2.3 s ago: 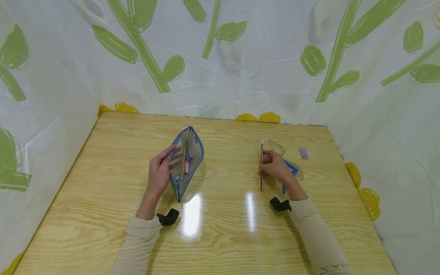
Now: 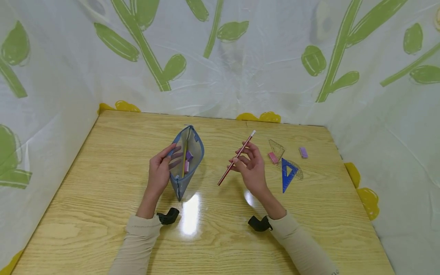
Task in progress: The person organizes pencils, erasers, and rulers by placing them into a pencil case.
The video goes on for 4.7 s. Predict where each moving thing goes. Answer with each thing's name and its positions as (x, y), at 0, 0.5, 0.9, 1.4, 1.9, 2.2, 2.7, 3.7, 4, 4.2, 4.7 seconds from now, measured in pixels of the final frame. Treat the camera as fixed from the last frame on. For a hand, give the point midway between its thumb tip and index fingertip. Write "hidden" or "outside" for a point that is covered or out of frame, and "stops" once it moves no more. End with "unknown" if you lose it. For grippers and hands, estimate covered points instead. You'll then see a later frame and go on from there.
red pencil: (237, 157) (234, 147) (223, 136) (209, 137) (198, 142) (194, 144) (190, 147) (188, 155) stops
right hand: (237, 152) (234, 142) (222, 131) (208, 132) (196, 137) (192, 138) (188, 142) (188, 145) (190, 145) (192, 145) (207, 148)

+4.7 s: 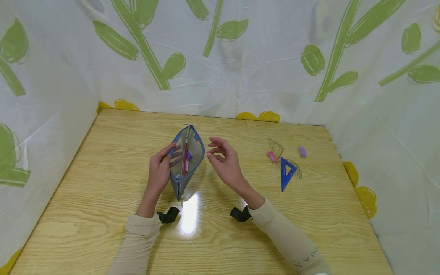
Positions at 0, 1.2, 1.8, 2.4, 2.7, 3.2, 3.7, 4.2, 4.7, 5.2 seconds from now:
right hand: (207, 147) (249, 162) (277, 157) (285, 160) (281, 161) (278, 161) (273, 160) (270, 159) stops

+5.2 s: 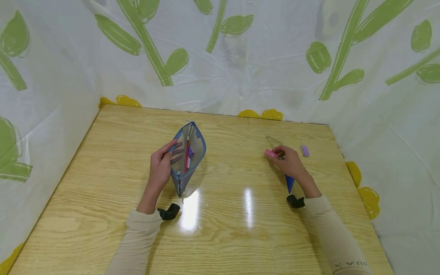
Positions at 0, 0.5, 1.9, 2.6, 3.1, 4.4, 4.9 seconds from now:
pink eraser: (271, 154) (265, 155) (237, 162) (220, 152) (206, 146) (193, 167) (193, 167)
right hand: (271, 156) (265, 157) (236, 165) (218, 155) (206, 150) (194, 155) (213, 155)

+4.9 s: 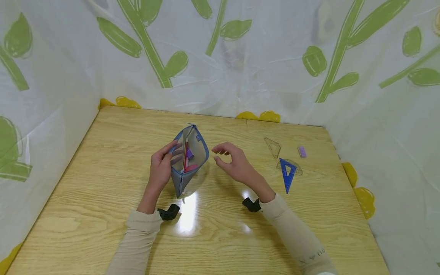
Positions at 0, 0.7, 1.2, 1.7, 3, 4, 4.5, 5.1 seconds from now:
clear triangle ruler: (274, 147) (274, 147) (274, 147) (272, 141) (270, 144) (261, 143) (247, 143) (228, 144)
right hand: (212, 155) (239, 159) (255, 149) (271, 140) (266, 145) (257, 139) (242, 138) (225, 140)

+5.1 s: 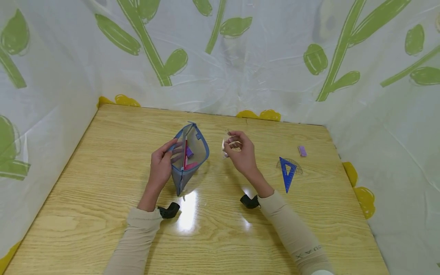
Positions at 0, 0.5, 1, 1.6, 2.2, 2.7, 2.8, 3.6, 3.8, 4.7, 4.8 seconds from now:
clear triangle ruler: (228, 144) (217, 138) (203, 138) (194, 146) (188, 152) hidden hidden hidden hidden hidden hidden
right hand: (225, 140) (213, 133) (199, 131) (192, 138) (190, 144) (200, 151) (205, 153) (256, 176) (265, 177) (286, 168) (286, 168)

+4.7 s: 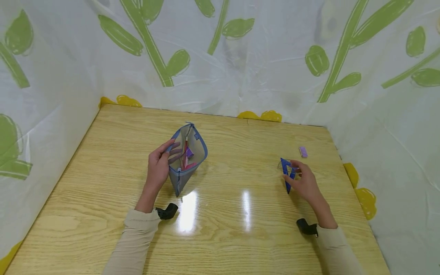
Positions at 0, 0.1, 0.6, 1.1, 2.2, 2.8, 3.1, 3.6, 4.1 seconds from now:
clear protractor: (292, 166) (292, 166) (292, 166) (294, 165) (293, 165) (291, 165) (284, 165) (265, 167) (241, 161)
right hand: (287, 169) (287, 169) (289, 168) (289, 165) (287, 167) (285, 165) (277, 163) (258, 164) (235, 156)

